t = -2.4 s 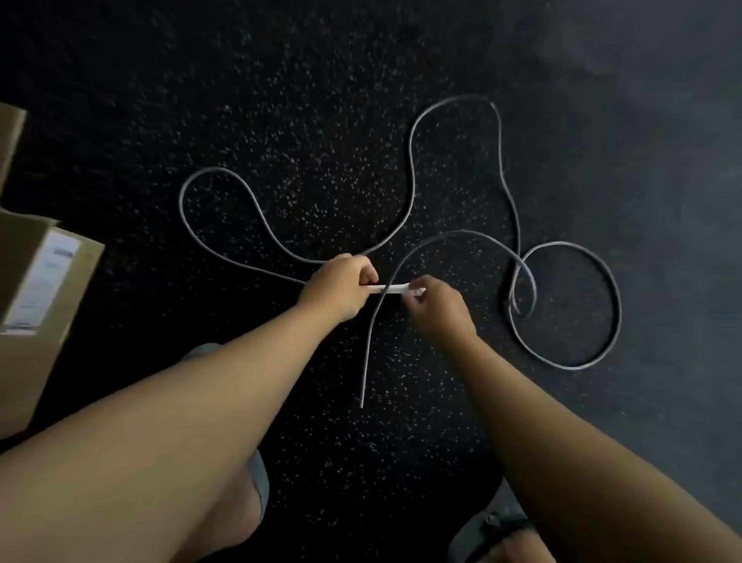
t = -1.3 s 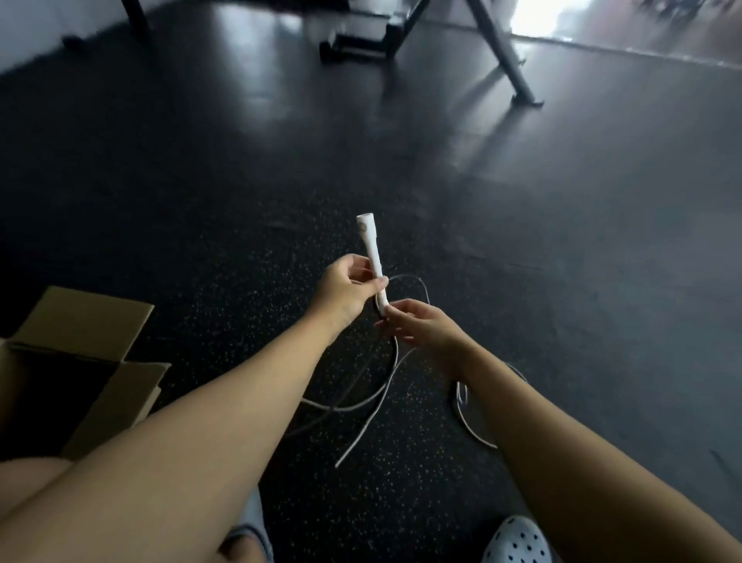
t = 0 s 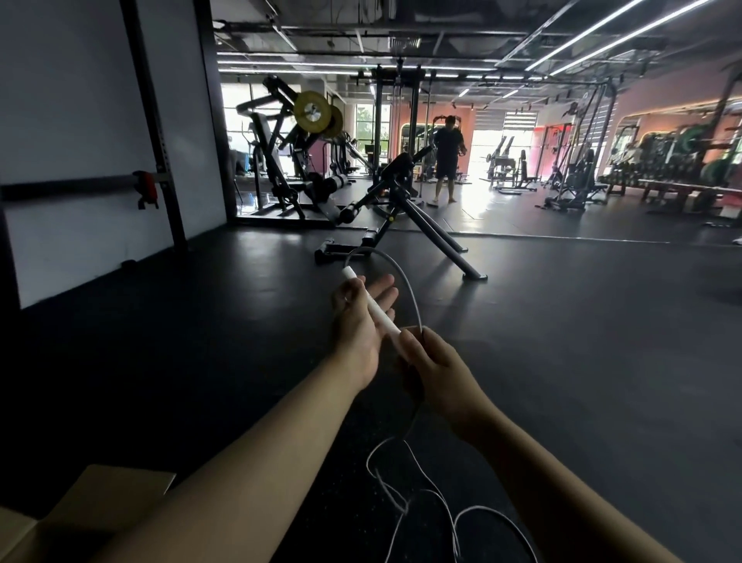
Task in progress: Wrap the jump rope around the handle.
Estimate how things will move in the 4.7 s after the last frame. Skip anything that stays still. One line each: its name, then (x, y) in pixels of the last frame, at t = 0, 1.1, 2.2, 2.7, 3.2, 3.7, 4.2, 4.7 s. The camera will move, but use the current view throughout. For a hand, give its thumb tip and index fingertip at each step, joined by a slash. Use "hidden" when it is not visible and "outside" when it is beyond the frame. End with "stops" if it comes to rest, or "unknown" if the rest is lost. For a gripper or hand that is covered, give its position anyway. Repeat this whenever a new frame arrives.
gray jump rope with white handle: (374, 309) (400, 335) (400, 335) (398, 324) (397, 324) (397, 360) (411, 384) (406, 288)
left hand: (363, 281)/(368, 280) (388, 294)/(396, 300) (394, 297)/(396, 277) (412, 282)/(419, 313) (360, 284)/(389, 296) (404, 336)/(397, 275) (442, 381)/(431, 360) (390, 259)/(396, 283)
right hand: (403, 334)/(394, 347) (442, 332)/(426, 344) (427, 339)/(424, 349) (488, 301)/(466, 344) (420, 328)/(410, 328) (419, 330)/(428, 345) (429, 316)/(433, 324) (457, 307)/(420, 330)

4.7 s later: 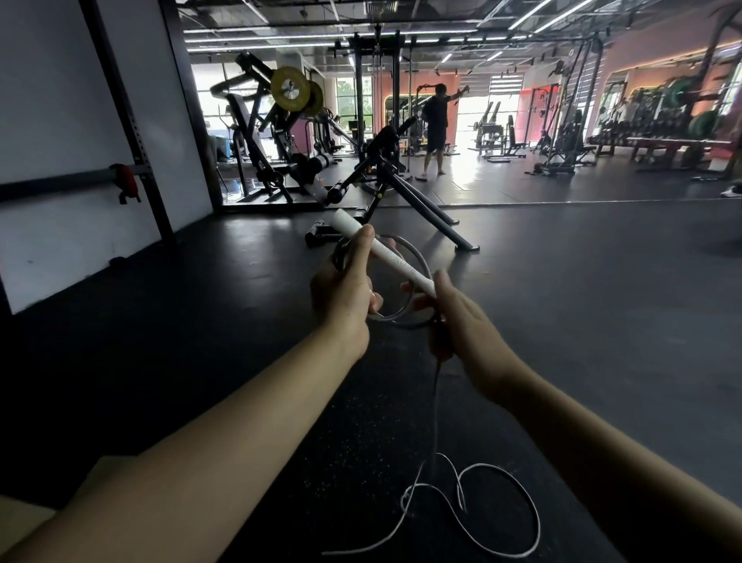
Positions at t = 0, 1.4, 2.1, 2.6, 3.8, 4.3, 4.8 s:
gray jump rope with white handle: (390, 258) (378, 273) (391, 294) (397, 323) (389, 300) (386, 230) (387, 258)
left hand: (371, 229)/(379, 253) (358, 212)/(372, 247) (358, 249)/(334, 230) (437, 325)/(430, 281) (415, 290)/(398, 280) (372, 181)/(366, 224) (358, 211)/(394, 245)
right hand: (439, 271)/(406, 297) (463, 252)/(428, 297) (421, 269)/(419, 295) (406, 270)/(422, 262) (388, 252)/(399, 284) (477, 199)/(453, 277) (403, 250)/(387, 258)

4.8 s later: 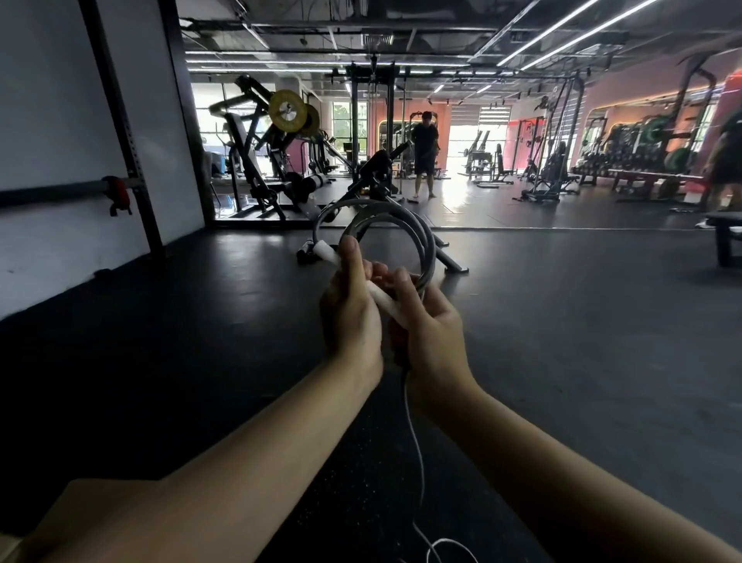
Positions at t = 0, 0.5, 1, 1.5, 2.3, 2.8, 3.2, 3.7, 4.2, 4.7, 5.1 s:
gray jump rope with white handle: (379, 284) (384, 321) (396, 344) (392, 253) (381, 325) (393, 301) (389, 260) (380, 294) (380, 336) (378, 286) (376, 250)
left hand: (352, 238)/(386, 272) (382, 286)/(358, 217) (418, 350)/(419, 314) (375, 220)/(374, 233) (414, 329)/(407, 294) (419, 265)/(397, 294) (358, 214)/(377, 255) (366, 269)/(361, 265) (425, 339)/(423, 268) (395, 267)/(391, 256) (352, 219)/(370, 237)
right hand: (394, 277)/(379, 284) (405, 298)/(417, 313) (398, 280)/(409, 285) (434, 251)/(401, 284) (391, 281)/(403, 312) (468, 223)/(441, 287) (442, 262)/(387, 301) (412, 281)/(407, 296) (400, 301)/(409, 298) (461, 222)/(441, 277) (401, 251)/(387, 282)

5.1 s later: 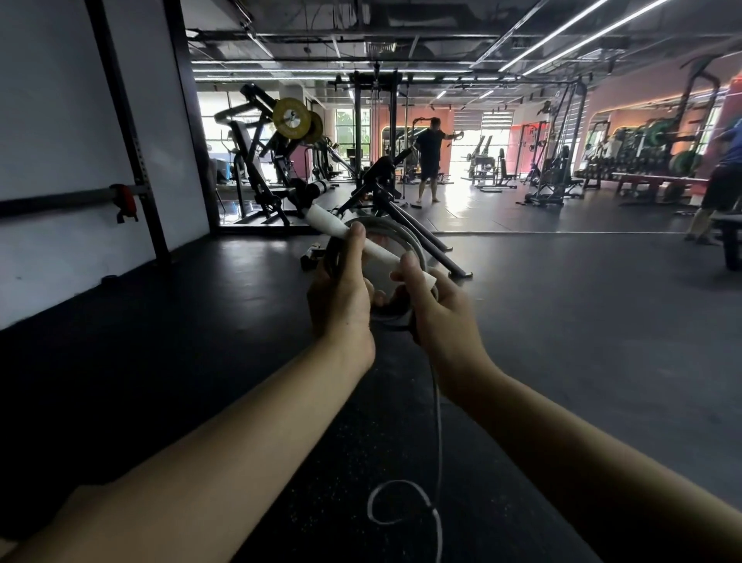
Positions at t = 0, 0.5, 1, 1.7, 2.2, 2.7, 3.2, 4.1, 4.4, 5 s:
gray jump rope with white handle: (380, 258) (385, 278) (384, 318) (391, 249) (384, 287) (383, 318) (390, 309) (397, 267) (391, 267) (383, 308)
left hand: (356, 227)/(375, 244) (376, 250)/(345, 225) (417, 310)/(388, 312) (361, 212)/(387, 247) (376, 264)/(376, 262) (434, 327)/(440, 245) (432, 318)/(434, 275) (372, 237)/(383, 256) (374, 244)/(344, 219) (415, 300)/(393, 300)
right hand: (405, 258)/(391, 289) (400, 261)/(412, 290) (408, 260)/(406, 301) (403, 268)/(380, 275) (419, 275)/(413, 295) (407, 278)/(428, 292) (446, 249)/(418, 287) (429, 259)/(407, 296) (420, 251)/(430, 285) (435, 260)/(445, 310)

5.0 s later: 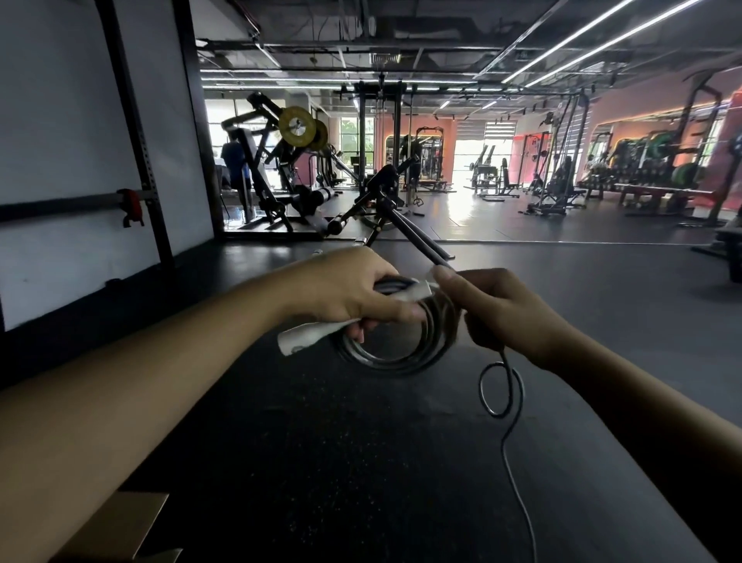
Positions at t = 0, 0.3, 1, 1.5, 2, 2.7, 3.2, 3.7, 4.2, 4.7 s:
gray jump rope with white handle: (388, 318) (384, 250) (400, 287) (394, 352) (401, 340) (408, 277) (404, 320) (385, 321) (398, 260) (384, 264)
left hand: (420, 311)/(397, 310) (381, 214)/(380, 238) (396, 267)/(397, 279) (447, 369)/(463, 256) (434, 346)/(437, 299) (393, 234)/(407, 268) (427, 313)/(418, 249) (427, 315)/(392, 320) (379, 211)/(395, 246) (380, 239)/(401, 267)
right hand: (440, 272)/(449, 321) (471, 277)/(452, 314) (428, 284)/(420, 303) (419, 314)/(430, 324) (448, 251)/(440, 307) (433, 265)/(424, 289) (406, 291)/(412, 304) (432, 253)/(440, 291) (476, 222)/(398, 251) (410, 267)/(409, 286)

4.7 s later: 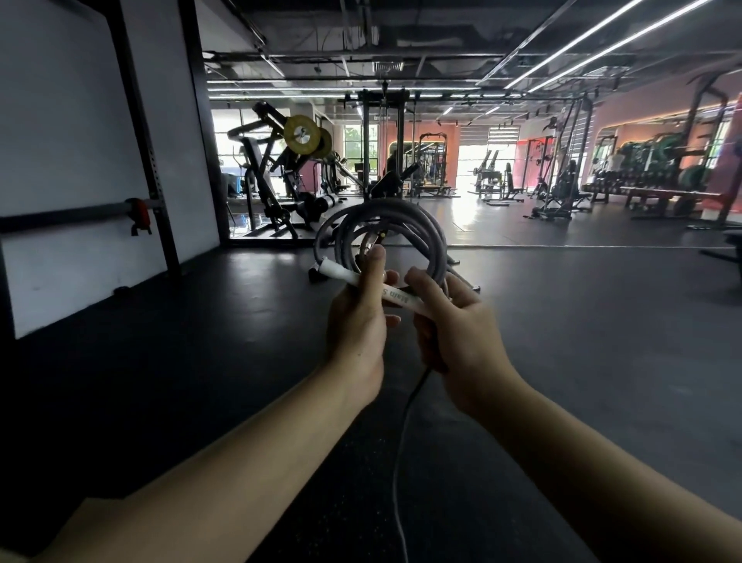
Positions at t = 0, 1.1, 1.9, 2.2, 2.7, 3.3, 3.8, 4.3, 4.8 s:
gray jump rope with white handle: (388, 273) (397, 320) (392, 264) (396, 278) (397, 318) (401, 240) (396, 251) (400, 322) (404, 301)
left hand: (385, 248)/(405, 276) (428, 319)/(429, 278) (375, 231)/(388, 248) (381, 246)/(362, 251) (422, 338)/(411, 309) (397, 207)/(404, 245) (408, 248)/(407, 266) (429, 348)/(450, 246) (417, 297)/(419, 266)
right hand: (415, 276)/(413, 295) (464, 237)/(453, 274) (421, 253)/(415, 292) (420, 262)/(425, 295) (409, 288)/(416, 313) (471, 221)/(419, 257) (408, 265)/(401, 286) (419, 296)/(437, 309) (464, 207)/(454, 256)

